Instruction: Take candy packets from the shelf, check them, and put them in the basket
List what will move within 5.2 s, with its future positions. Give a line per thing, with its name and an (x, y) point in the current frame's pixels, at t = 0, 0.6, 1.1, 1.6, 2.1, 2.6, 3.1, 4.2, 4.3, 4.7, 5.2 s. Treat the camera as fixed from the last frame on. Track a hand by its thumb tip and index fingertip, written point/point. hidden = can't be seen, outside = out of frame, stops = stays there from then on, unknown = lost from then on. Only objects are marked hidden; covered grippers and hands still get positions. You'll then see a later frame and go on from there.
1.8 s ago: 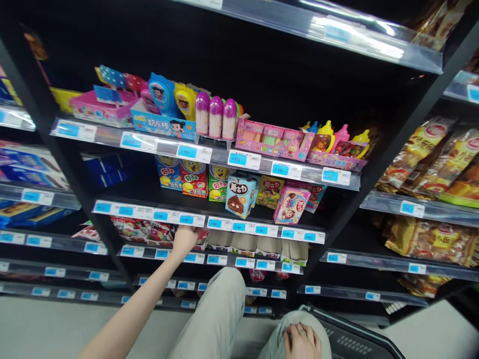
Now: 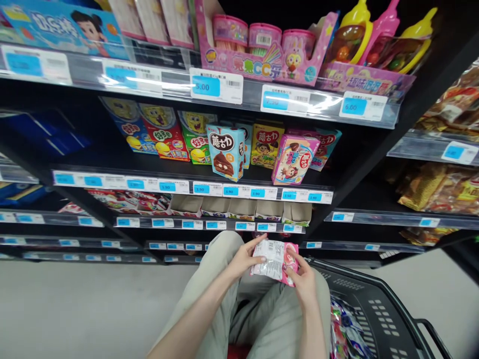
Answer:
left hand: (266, 260)/(266, 236) (265, 258)/(266, 252) (262, 254)/(262, 254) (263, 256)/(263, 259) (261, 256)/(259, 239) (260, 246)/(257, 248) (261, 245)/(264, 248) (263, 249)/(267, 249) (262, 247)/(266, 248) (257, 242)/(261, 242) (256, 241)/(260, 241)
right hand: (285, 266)/(288, 250) (285, 268)/(285, 256) (281, 267)/(280, 257) (286, 264)/(284, 269) (287, 264)/(284, 264) (289, 254)/(287, 253) (280, 259)/(284, 253) (293, 259)/(291, 257) (296, 258)/(293, 256) (289, 268)/(293, 249) (291, 263)/(293, 249)

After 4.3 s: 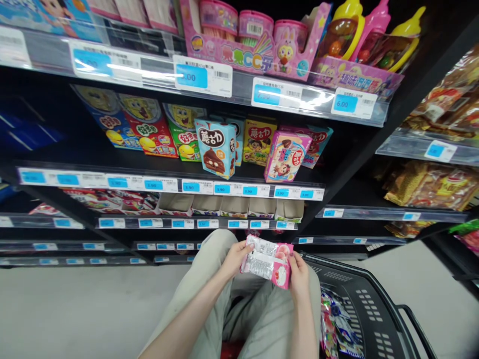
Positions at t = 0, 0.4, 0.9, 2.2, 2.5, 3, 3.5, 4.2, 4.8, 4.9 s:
left hand: (254, 245)/(259, 245) (250, 240)/(254, 239) (249, 239)/(253, 239) (251, 240)/(255, 240) (252, 241)/(256, 242) (251, 241)/(254, 242) (253, 242)/(257, 242) (259, 262)/(264, 255) (259, 255)/(259, 237) (257, 248)/(260, 239)
right hand: (288, 255)/(285, 252) (282, 265)/(286, 246) (283, 260)/(285, 246) (285, 255)/(286, 254) (286, 257)/(289, 251) (280, 258)/(281, 250) (282, 255)/(281, 259) (289, 263)/(287, 262) (290, 259)/(287, 251) (286, 259)/(285, 256)

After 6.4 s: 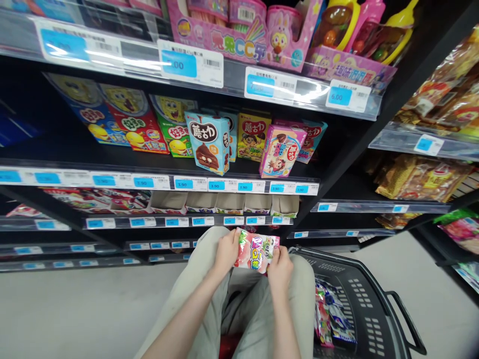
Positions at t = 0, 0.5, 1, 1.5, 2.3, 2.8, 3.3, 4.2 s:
right hand: (277, 249)/(273, 250) (278, 249)/(272, 251) (257, 248)/(251, 252) (266, 248)/(260, 250) (282, 249)/(277, 251) stops

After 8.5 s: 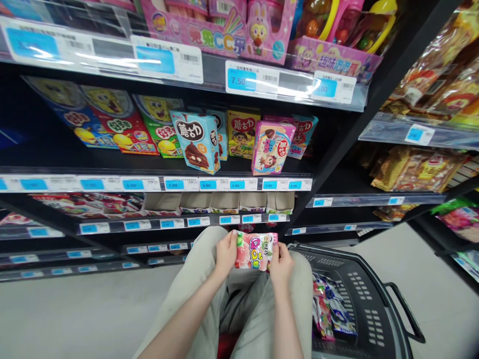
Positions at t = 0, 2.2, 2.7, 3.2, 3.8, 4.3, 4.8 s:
pink candy packet: hidden hidden hidden (186, 215) (271, 233) (261, 243) (264, 240)

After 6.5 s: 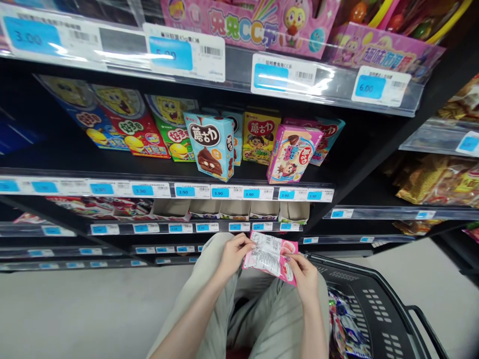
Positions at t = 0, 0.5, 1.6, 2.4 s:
left hand: (254, 243)/(254, 248) (255, 243)/(253, 252) (263, 257)/(265, 256) (263, 251)/(258, 242)
right hand: (289, 258)/(284, 258) (292, 257)/(294, 268) (287, 265)/(290, 270) (284, 261)/(288, 262)

